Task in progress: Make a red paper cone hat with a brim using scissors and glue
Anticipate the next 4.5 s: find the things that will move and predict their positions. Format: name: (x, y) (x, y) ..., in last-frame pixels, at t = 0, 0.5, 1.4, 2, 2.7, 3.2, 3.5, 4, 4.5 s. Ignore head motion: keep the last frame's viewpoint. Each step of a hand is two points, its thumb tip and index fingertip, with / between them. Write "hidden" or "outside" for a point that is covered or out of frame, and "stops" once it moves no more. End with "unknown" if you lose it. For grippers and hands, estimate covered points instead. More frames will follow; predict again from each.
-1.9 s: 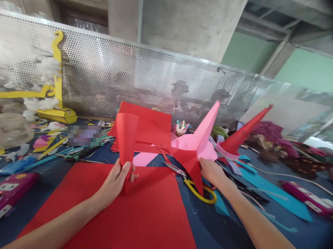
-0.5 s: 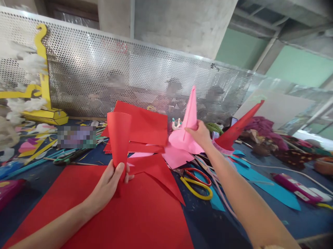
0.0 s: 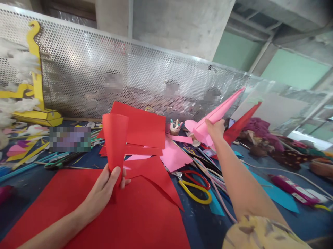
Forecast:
pink cone hat: (212, 120) (199, 118) (194, 118) stops
blue pen: hidden hidden hidden hidden hidden hidden (176, 151) (174, 162) (175, 156)
right hand: (207, 120)/(217, 120) (192, 123)/(194, 120) (185, 131)/(188, 130) (177, 146)/(180, 145) (174, 147)/(177, 146) unknown

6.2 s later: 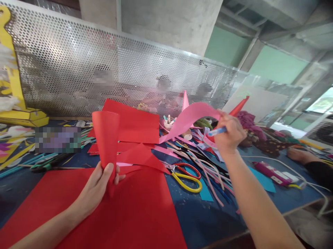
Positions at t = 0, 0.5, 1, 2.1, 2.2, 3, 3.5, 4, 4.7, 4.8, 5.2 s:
rolled red paper cone: (107, 142) (106, 143) (107, 142) (106, 142) (107, 143) (110, 141) (67, 134) (63, 135) (67, 139) (73, 139) (84, 140)
blue pen: (218, 131) (222, 120) (220, 148) (171, 166) (174, 164) (157, 151) (179, 133) (151, 156) (120, 149) (116, 148) (141, 153)
wide curved pink paper strip: (191, 115) (185, 103) (178, 154) (178, 147) stops
red paper offcut: (143, 156) (143, 156) (143, 156) (143, 156) (143, 156) (143, 152) (162, 130) (158, 146) stops
scissors with yellow and red handles: (183, 176) (183, 176) (183, 176) (180, 177) (185, 182) (179, 181) stops
left hand: (113, 165)/(114, 172) (113, 165)/(115, 172) (113, 164)/(116, 173) (114, 165)/(115, 172) (113, 165)/(114, 172) (115, 163)/(117, 170) (91, 155)/(95, 161) (87, 154)/(91, 159) (87, 159)/(93, 164) (92, 159)/(98, 165) (100, 159)/(104, 165)
right hand: (219, 120)/(216, 129) (221, 112)/(220, 122) (214, 150)/(211, 153) (177, 176)/(176, 170) (180, 171)/(182, 168) (164, 163)/(159, 156) (175, 144)/(177, 144) (157, 156)/(156, 156) unknown

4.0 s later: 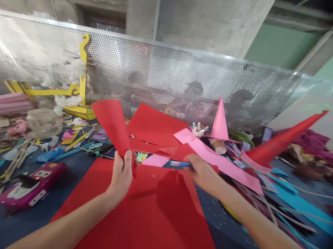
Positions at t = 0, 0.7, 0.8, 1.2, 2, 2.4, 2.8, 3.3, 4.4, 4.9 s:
rolled red paper cone: (115, 131) (117, 135) (121, 135) (127, 137) (134, 143) (131, 144) (132, 142) (142, 141) (144, 141) (142, 137)
blue pen: (181, 164) (150, 150) (146, 149) (170, 159) (173, 152) (167, 166) (178, 153) (158, 181) (161, 187) (159, 186)
large red paper sheet: (136, 207) (136, 207) (136, 207) (139, 210) (152, 197) stops
left hand: (130, 151)/(131, 155) (129, 155)/(133, 161) (133, 156)/(136, 162) (138, 157)/(140, 164) (142, 159)/(143, 168) (139, 161)/(141, 170) (140, 160)/(140, 167) (147, 159)/(147, 168) (157, 168)/(150, 169) (155, 165)/(144, 167)

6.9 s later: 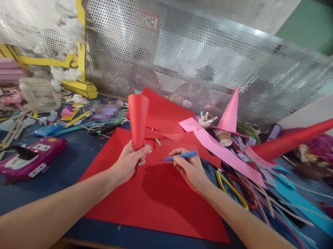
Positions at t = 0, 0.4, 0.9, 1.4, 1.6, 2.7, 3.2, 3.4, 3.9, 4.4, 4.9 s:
rolled red paper cone: (138, 123) (138, 122) (138, 123) (140, 121) (153, 124) (156, 127) (155, 127) (158, 126) (167, 134) (180, 148) (182, 153)
blue pen: (181, 156) (178, 161) (191, 159) (195, 166) (210, 158) (184, 154) (184, 158) (184, 161) (197, 169) (172, 178) (187, 162)
left hand: (152, 146)/(144, 147) (151, 146)/(143, 147) (152, 146)/(144, 148) (153, 147)/(145, 149) (160, 155)/(153, 152) (166, 157)/(159, 154) (165, 156)/(156, 155) (166, 157)/(157, 155) (166, 167)/(160, 161) (164, 189)/(160, 179) (154, 145)/(171, 152)
right hand: (173, 157)/(171, 158) (173, 161)/(170, 160) (188, 158)/(182, 153) (193, 164)/(186, 158) (200, 159)/(196, 155) (179, 162)/(178, 146) (179, 162)/(175, 155) (177, 164)/(173, 156) (181, 165)/(181, 169) (167, 176)/(166, 182) (177, 162)/(178, 167)

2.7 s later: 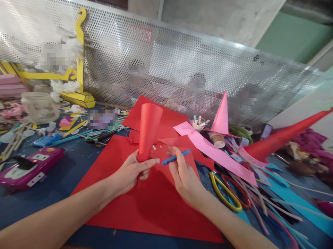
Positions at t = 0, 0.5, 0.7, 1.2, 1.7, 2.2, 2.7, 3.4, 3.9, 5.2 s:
rolled red paper cone: (148, 133) (148, 133) (151, 131) (159, 139) (172, 151) (170, 155) (177, 158) (184, 162) (165, 149) (166, 142)
blue pen: (176, 157) (175, 160) (175, 163) (187, 169) (165, 181) (176, 163) (203, 139) (201, 170) (217, 166) (196, 156)
left hand: (158, 160)/(152, 158) (157, 159)/(149, 159) (158, 160)/(150, 159) (159, 170)/(154, 165) (157, 190)/(153, 182) (142, 148)/(161, 155) (189, 137)/(191, 129) (203, 148)/(198, 146) (159, 117)/(163, 120) (149, 117)/(154, 119)
right hand: (171, 165)/(170, 150) (171, 164)/(167, 158) (169, 166)/(165, 159) (172, 167)/(173, 171) (160, 178)/(159, 184) (167, 163)/(167, 168) (180, 143)/(197, 137) (185, 178)/(198, 166) (200, 160)/(209, 161) (182, 156)/(188, 155)

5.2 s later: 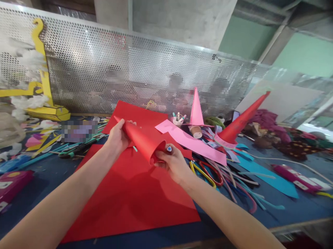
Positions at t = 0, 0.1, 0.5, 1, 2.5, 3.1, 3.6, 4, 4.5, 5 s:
rolled red paper cone: (143, 141) (144, 141) (141, 139) (139, 143) (143, 144) (142, 138) (149, 137) (137, 137) (138, 139) (140, 141)
blue pen: (169, 149) (166, 147) (164, 152) (167, 149) (169, 155) (180, 147) (176, 164) (187, 155) (183, 144) (176, 146)
left hand: (125, 121)/(129, 122) (124, 120)/(128, 121) (120, 114)/(125, 120) (122, 117)/(127, 121) (124, 110)/(127, 115) (122, 106)/(124, 111) (126, 107)/(127, 112) (117, 112)/(116, 116) (118, 110)/(118, 116) (120, 113)/(119, 118)
right hand: (156, 151)/(164, 150) (155, 151)/(159, 149) (150, 155)/(155, 148) (158, 146)/(156, 140) (169, 154)/(161, 150) (161, 149)/(171, 150) (163, 156)/(173, 162) (168, 148)/(174, 153) (163, 145)/(171, 145) (163, 149)/(172, 146)

